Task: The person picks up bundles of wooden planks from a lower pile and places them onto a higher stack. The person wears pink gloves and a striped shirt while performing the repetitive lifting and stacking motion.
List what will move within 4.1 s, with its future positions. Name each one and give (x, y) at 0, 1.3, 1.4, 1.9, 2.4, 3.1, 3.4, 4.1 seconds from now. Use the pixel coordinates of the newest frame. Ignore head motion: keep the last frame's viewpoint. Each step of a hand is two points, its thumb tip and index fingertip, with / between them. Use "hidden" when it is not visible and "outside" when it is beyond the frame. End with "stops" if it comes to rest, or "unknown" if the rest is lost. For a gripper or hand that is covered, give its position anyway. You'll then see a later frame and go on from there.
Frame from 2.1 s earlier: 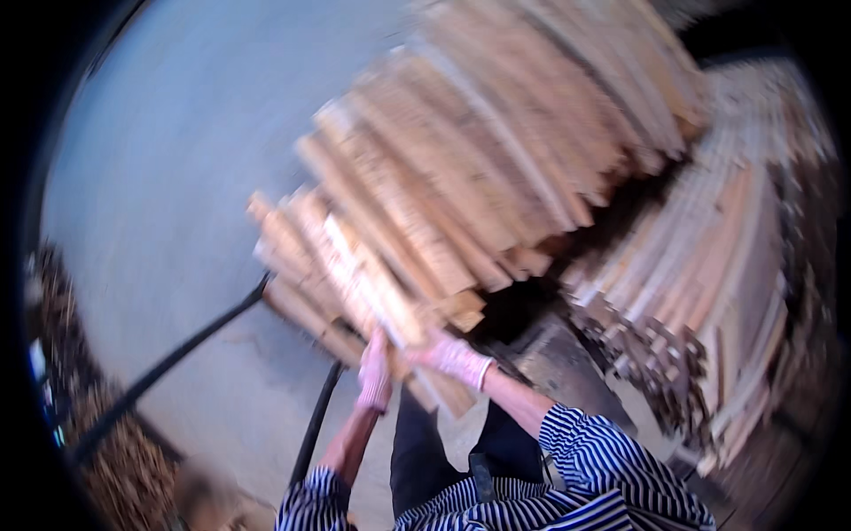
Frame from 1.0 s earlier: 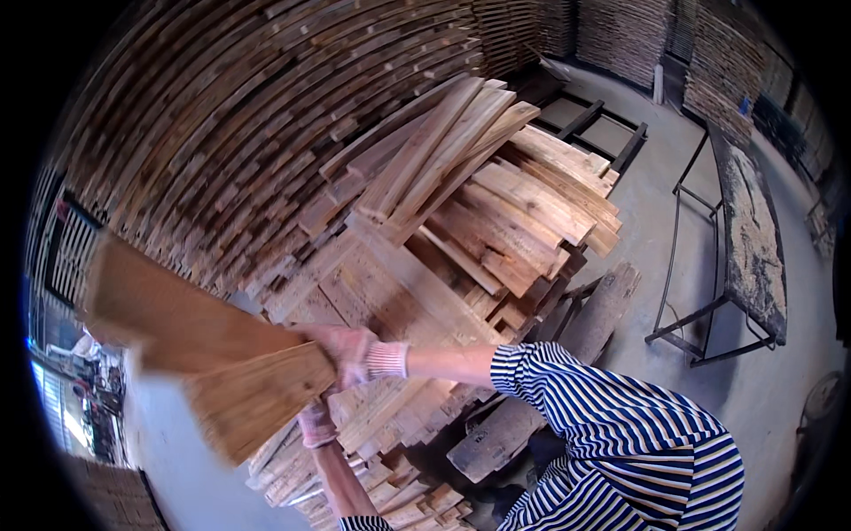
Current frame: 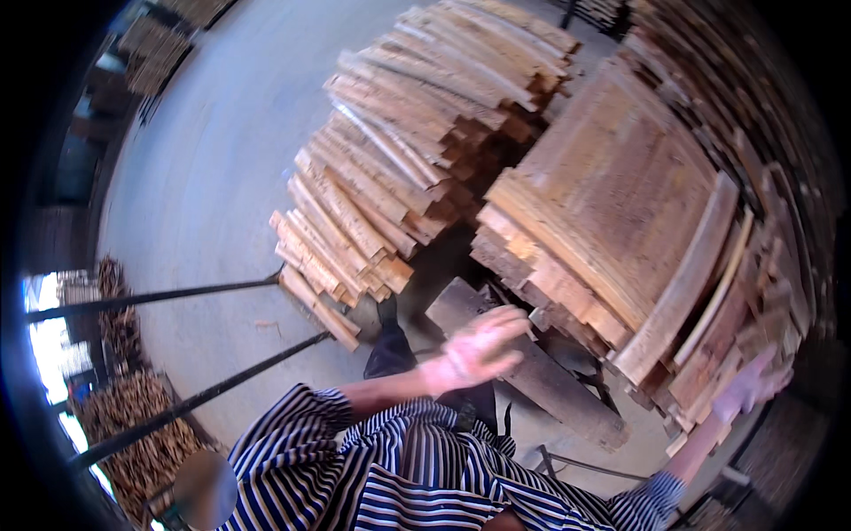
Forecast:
bundle of wooden planks: (339, 219) (343, 214) (347, 215) (324, 223) (329, 244) (498, 80) (835, 312) (803, 270)
left hand: (517, 358)/(526, 322) (353, 234)/(339, 243) (356, 234)/(341, 246) (324, 248)/(336, 251) (353, 281)/(357, 281) (372, 217)/(368, 131) (776, 352)/(798, 201) (587, 143)/(577, 97)
right hand: (779, 356)/(794, 359) (412, 265)/(429, 268) (420, 266)/(430, 272) (353, 232)/(356, 246) (359, 259)/(372, 260) (425, 270)/(476, 171) (728, 381)/(751, 298) (772, 260)/(802, 270)

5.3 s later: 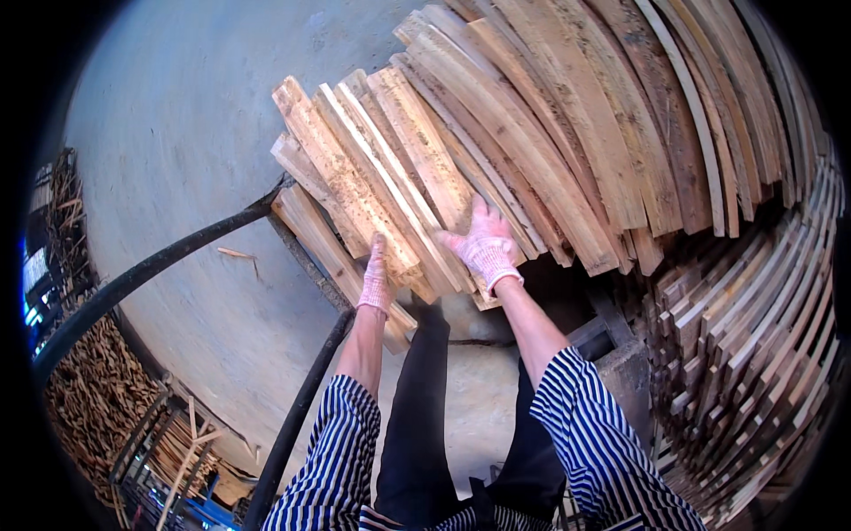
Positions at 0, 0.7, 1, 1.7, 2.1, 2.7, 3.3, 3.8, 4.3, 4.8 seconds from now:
bundle of wooden planks: (386, 186) (398, 193) (414, 205) (464, 330) hidden hidden (754, 483) stops
bundle of wooden planks: hidden hidden hidden hidden hidden hidden (390, 215) (390, 215) (357, 223) (368, 220)
left hand: (378, 233)/(394, 233) (422, 245)/(419, 246) (437, 256)/(442, 251) (420, 363)/(433, 340) outside/(749, 421) unknown
right hand: (444, 238)/(481, 197) (446, 266)/(475, 211) (474, 261)/(492, 219) (505, 423)/(492, 386) (718, 528)/(748, 453) unknown

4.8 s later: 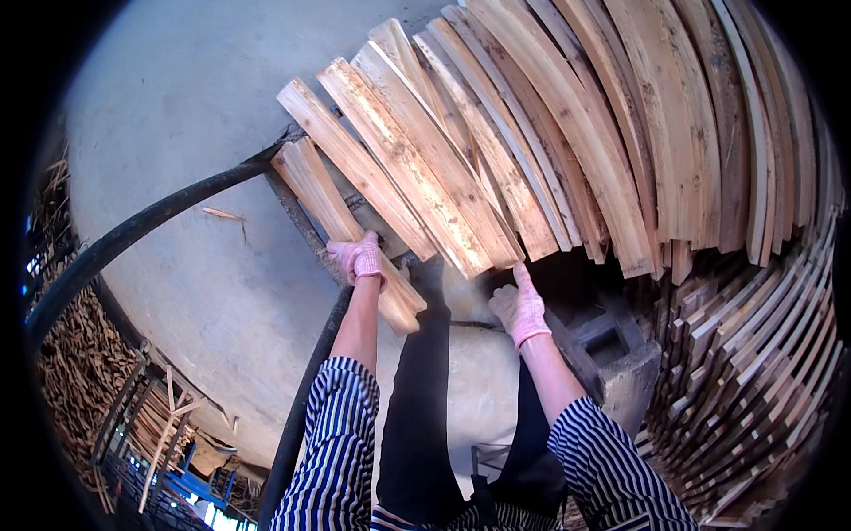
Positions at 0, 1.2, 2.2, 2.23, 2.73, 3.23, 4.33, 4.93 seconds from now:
bundle of wooden planks: (392, 186) (390, 171) (702, 456) (730, 467) hidden hidden hidden hidden
bundle of wooden planks: hidden hidden hidden hidden hidden hidden (758, 100) (744, 83)
left hand: (373, 234)/(334, 248) (336, 191)/(363, 190) (599, 484)/(599, 402) (619, 500)/(624, 411) unknown
right hand: (518, 264)/(507, 278) (395, 238)/(445, 201) (652, 511)/(705, 411) (665, 527)/(729, 430) unknown

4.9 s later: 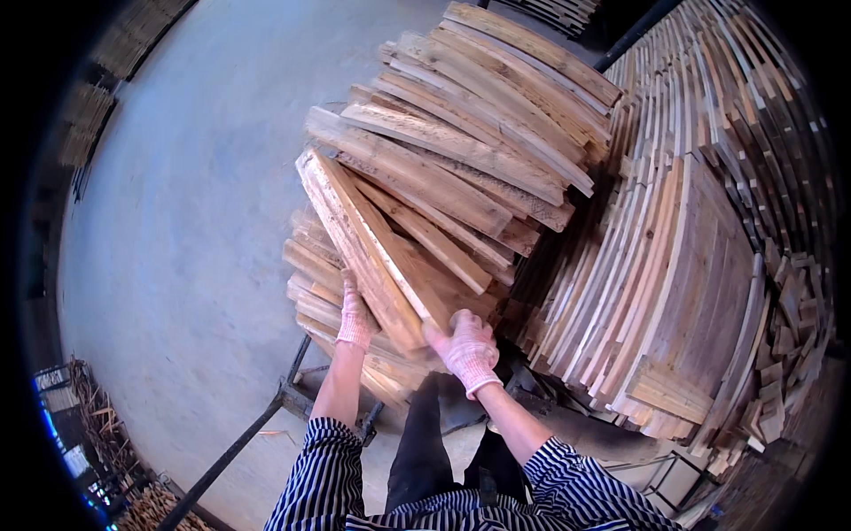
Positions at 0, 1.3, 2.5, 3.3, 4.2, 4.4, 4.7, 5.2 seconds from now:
bundle of wooden planks: (372, 259) (745, 323) (814, 328) hidden hidden hidden hidden hidden
bundle of wooden planks: (425, 173) (425, 173) (425, 173) (438, 171) (396, 194) (409, 268) (423, 298) (802, 114)
left hand: (346, 267)/(380, 263) (626, 397)/(620, 374) (620, 332)/(604, 300) (428, 192)/(434, 225) (413, 220)/(427, 220) (408, 292)/(418, 287) (428, 374)/(414, 347) (826, 320)/(799, 197)
right hand: (432, 322)/(463, 316) (700, 471)/(718, 390) (814, 331)/(818, 323) (541, 197)/(582, 204) (448, 247)/(476, 226) (432, 321)/(453, 297) (444, 348)/(456, 316) (792, 390)/(829, 279)

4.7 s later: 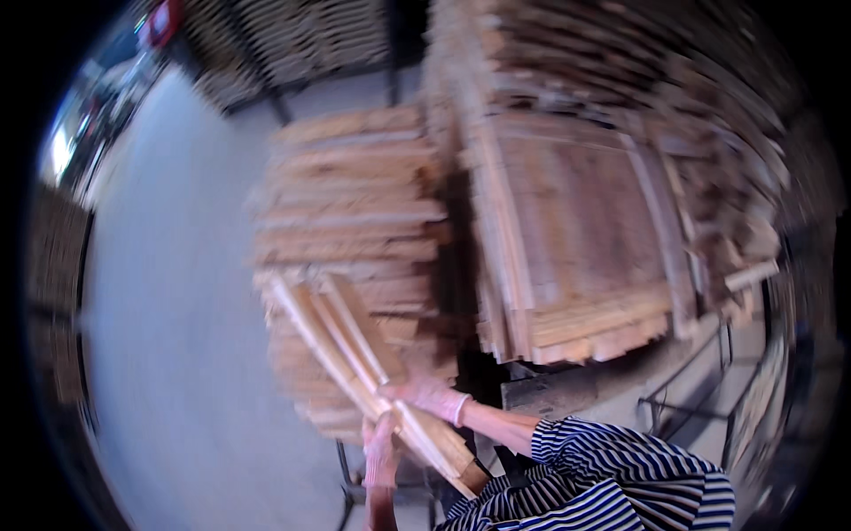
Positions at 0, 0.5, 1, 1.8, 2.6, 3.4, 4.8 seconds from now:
bundle of wooden planks: (366, 372) (486, 32) (769, 192) (756, 218) hidden hidden hidden
bundle of wooden planks: hidden hidden hidden (559, 302) (337, 286) (327, 324) (379, 363)
left hand: (389, 419)/(379, 407) (496, 214)/(444, 133) (784, 209)/(759, 162) (724, 270)/(718, 216) (345, 300)/(357, 314) (318, 351)/(343, 343) (399, 420)/(393, 389)
right hand: (378, 398)/(388, 371) (586, 271)/(590, 118) (784, 250)/(756, 202) (754, 246)/(760, 235) (427, 255)/(448, 262) (385, 334)/(394, 290) (451, 468)/(468, 385)

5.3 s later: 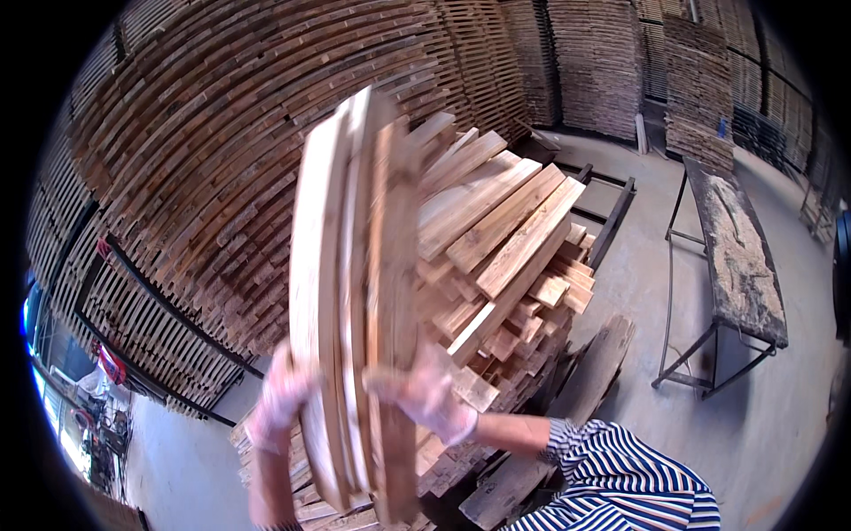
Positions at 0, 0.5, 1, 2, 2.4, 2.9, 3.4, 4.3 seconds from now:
bundle of wooden planks: (356, 299) (409, 180) (429, 199) stops
bundle of wooden planks: hidden hidden (324, 505) (331, 507) (325, 523) (327, 530) outside (234, 307)
left hand: (325, 366)/(318, 333) (357, 277)/(325, 255) (306, 509)/(309, 516) (336, 520)/(348, 521) outside outside outside (252, 418)/(221, 363)
right hand: (378, 388)/(390, 309) (420, 210)/(436, 174) (464, 182)/(466, 161) (342, 463)/(372, 455) (363, 513)/(382, 501) (346, 527)/(353, 521) outside (283, 413)/(289, 349)

